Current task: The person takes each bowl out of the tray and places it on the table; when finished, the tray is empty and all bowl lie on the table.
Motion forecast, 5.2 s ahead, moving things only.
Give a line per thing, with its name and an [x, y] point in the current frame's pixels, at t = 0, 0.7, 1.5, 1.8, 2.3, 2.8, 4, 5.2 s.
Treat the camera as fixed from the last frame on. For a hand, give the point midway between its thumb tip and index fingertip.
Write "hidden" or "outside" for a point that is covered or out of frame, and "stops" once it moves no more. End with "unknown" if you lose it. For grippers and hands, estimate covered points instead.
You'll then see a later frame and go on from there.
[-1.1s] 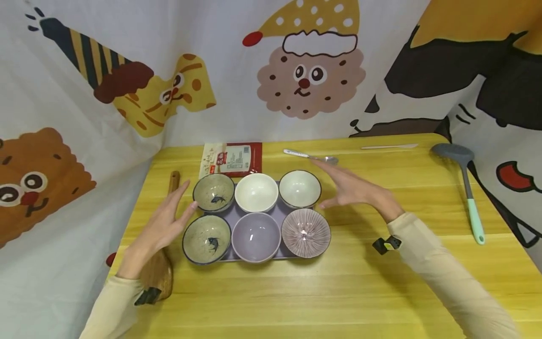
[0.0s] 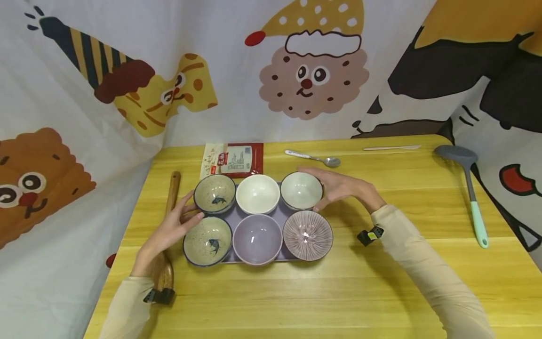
white bowl with dark rim: [302, 191] [303, 186] [363, 168] [399, 168] [426, 163] [430, 163] [435, 162] [435, 162]
plain white bowl: [257, 195] [257, 195] [257, 195] [257, 195] [274, 196] [279, 196] stops
beige bowl with blue fish: [215, 194] [215, 194] [220, 194] [224, 195] [229, 196] [234, 197] stops
left hand: [198, 202] [197, 202] [200, 203] [203, 203] [205, 205] [207, 206] [208, 198] [210, 199]
right hand: [307, 191] [308, 187] [371, 170] [406, 170] [434, 165] [439, 164] [442, 167] [339, 228]

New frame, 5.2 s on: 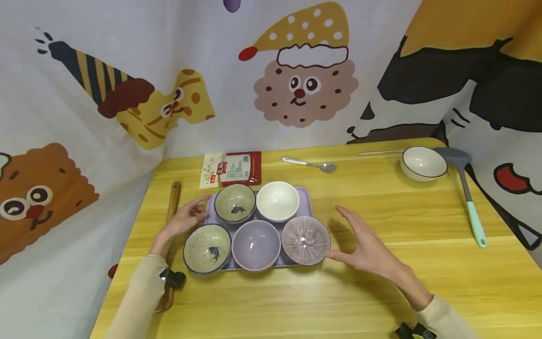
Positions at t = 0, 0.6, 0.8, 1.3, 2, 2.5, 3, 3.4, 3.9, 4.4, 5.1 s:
pink striped bowl: [306, 240] [305, 241] [305, 240] [309, 240] [343, 228] [370, 219] [400, 212] [423, 210] [440, 208] [448, 208] [453, 207]
right hand: [334, 231] [312, 244] [311, 244] [314, 242] [348, 232] [376, 225] [406, 218] [429, 214] [449, 212] [456, 213] [463, 211]

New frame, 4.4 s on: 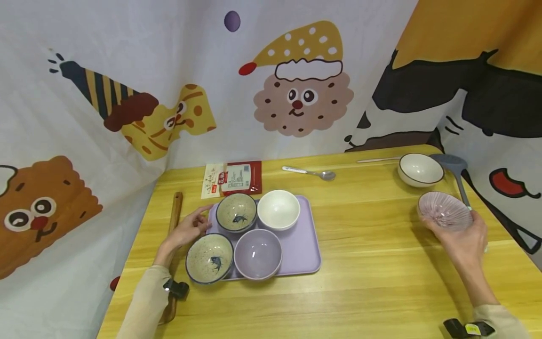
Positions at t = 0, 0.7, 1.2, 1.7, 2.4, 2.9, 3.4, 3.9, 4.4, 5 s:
right hand: [455, 217] [461, 215] [461, 213] [459, 203] [407, 179] [353, 177] [318, 183] [291, 202] unknown

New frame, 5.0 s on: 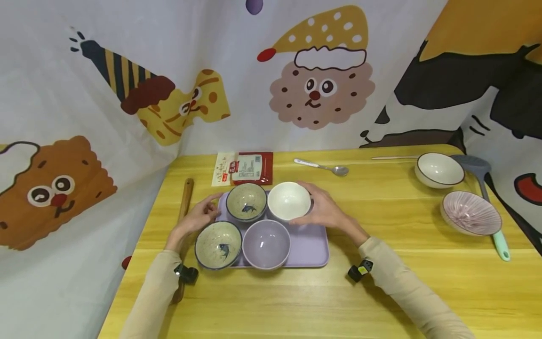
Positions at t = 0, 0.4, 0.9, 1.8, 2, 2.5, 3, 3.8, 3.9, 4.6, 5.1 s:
plain white bowl: [289, 202] [297, 195] [329, 185] [388, 168] [392, 168] [396, 170] stops
right hand: [296, 202] [305, 196] [335, 186] [392, 172] [397, 169] [403, 170] [404, 172] [393, 166] [388, 166] [333, 179] [293, 203]

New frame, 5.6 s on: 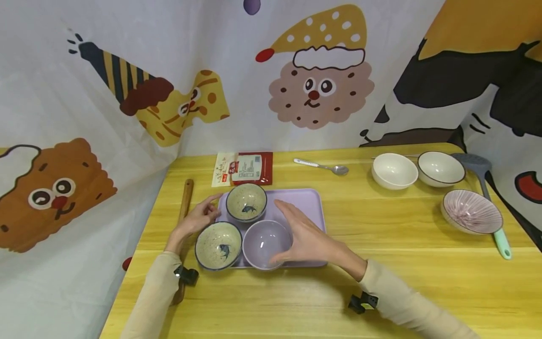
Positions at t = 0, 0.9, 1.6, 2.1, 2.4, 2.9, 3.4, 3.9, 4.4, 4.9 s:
purple bowl: [266, 245] [266, 245] [289, 233] [314, 224] [332, 219] [361, 216] [391, 215] [407, 215] [414, 214] [415, 213]
right hand: [273, 231] [269, 247] [291, 235] [315, 226] [335, 221] [363, 217] [395, 216] [413, 215] [421, 214] [419, 213]

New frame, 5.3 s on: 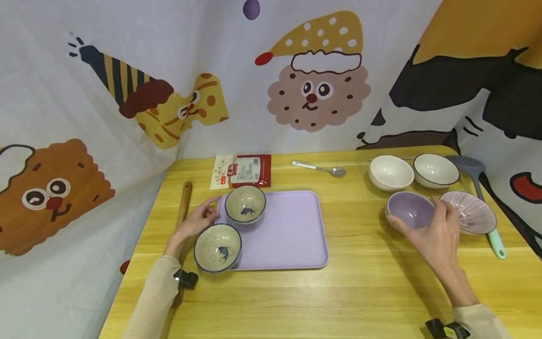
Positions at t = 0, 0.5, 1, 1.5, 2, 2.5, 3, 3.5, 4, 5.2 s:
beige bowl with blue fish: [246, 204] [246, 204] [246, 204] [246, 204] [246, 204] [246, 204] [245, 204] [262, 190] [296, 176] [343, 178]
right hand: [416, 210] [397, 187] [350, 177] [303, 179] [267, 191] [249, 202] [247, 203] [264, 189] [300, 176] [349, 177]

